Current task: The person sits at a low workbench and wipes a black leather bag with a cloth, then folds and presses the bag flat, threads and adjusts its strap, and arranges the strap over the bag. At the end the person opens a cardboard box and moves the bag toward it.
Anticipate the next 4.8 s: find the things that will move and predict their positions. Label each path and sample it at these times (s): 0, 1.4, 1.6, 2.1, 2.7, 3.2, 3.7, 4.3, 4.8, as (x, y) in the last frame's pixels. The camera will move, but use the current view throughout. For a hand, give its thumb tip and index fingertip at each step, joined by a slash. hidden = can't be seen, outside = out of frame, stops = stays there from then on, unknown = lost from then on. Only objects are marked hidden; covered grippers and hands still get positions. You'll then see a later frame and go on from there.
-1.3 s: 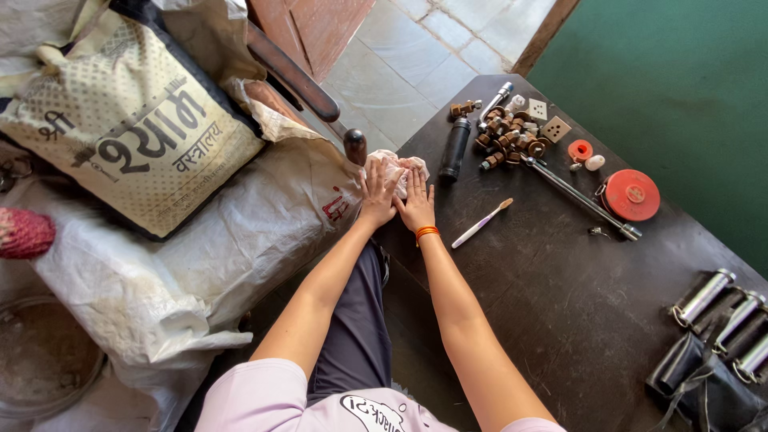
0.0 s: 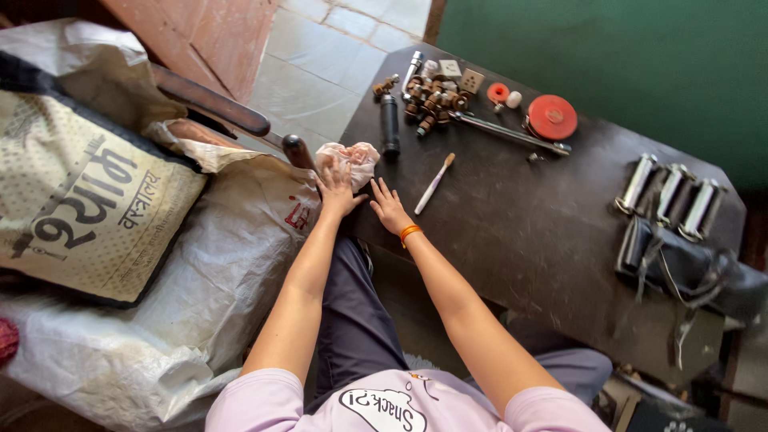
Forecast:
crumpled pale pink cloth: (348, 163) (387, 188) (387, 188) (387, 188) (387, 188) (387, 188) hidden hidden hidden
left hand: (368, 199)/(349, 160) (599, 304)/(607, 283) (615, 307)/(623, 285) (663, 258)/(668, 239) (753, 250)/(757, 228) (740, 294)/(746, 272) outside outside outside
right hand: (370, 203)/(372, 179) (635, 314)/(638, 293) (655, 320)/(659, 299) (714, 272)/(716, 255) outside outside outside outside outside

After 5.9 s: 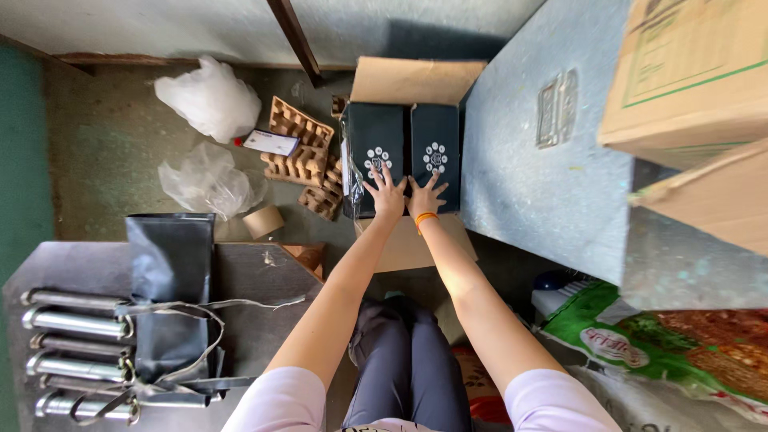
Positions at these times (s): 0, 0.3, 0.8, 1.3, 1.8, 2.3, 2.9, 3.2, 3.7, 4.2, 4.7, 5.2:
cardboard box with black printed flaps: (404, 162) (408, 154) (403, 160) (392, 183) (352, 193) (177, 352) outside outside outside outside outside outside
left hand: (402, 199)/(403, 176) (405, 185)/(407, 165) (399, 191)/(382, 159) (341, 183)/(329, 172) (279, 155)/(269, 139) (87, 182)/(73, 153) outside outside outside outside outside outside
right hand: (403, 198)/(410, 175) (420, 182)/(417, 171) (458, 172)/(454, 158) (459, 190)/(455, 168) (447, 171)/(440, 155) (414, 151)/(401, 130) (273, 229)/(255, 214) (228, 329)/(206, 327) (259, 428)/(241, 422) (292, 405)/(264, 393) (317, 395)/(300, 382) (312, 406)/(280, 411)

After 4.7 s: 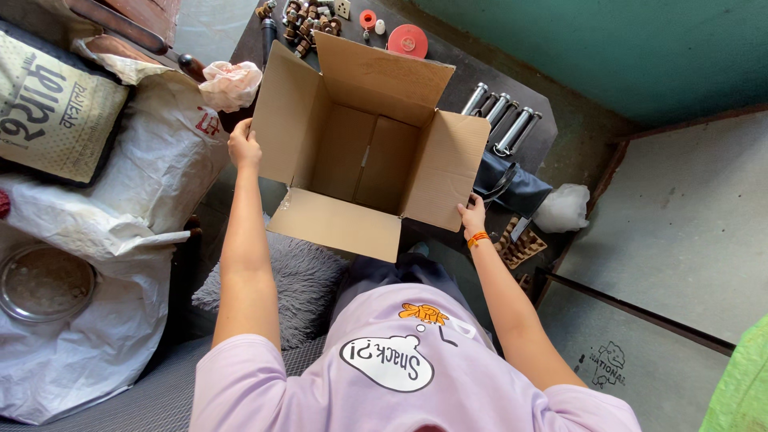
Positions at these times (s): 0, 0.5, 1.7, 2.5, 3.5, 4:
cardboard box with black printed flaps: (367, 146) (355, 119) (360, 115) (369, 125) (392, 148) (392, 148)
left hand: (253, 130)/(251, 118) (276, 121)/(268, 97) (300, 147)/(302, 132) (310, 148)/(291, 122) (429, 173)/(426, 153) (495, 219)/(488, 199)
right hand: (456, 200)/(466, 187) (437, 185)/(449, 162) (411, 168)/(413, 158) (412, 175)/(438, 168) (459, 196)/(469, 184) (529, 222)/(535, 213)

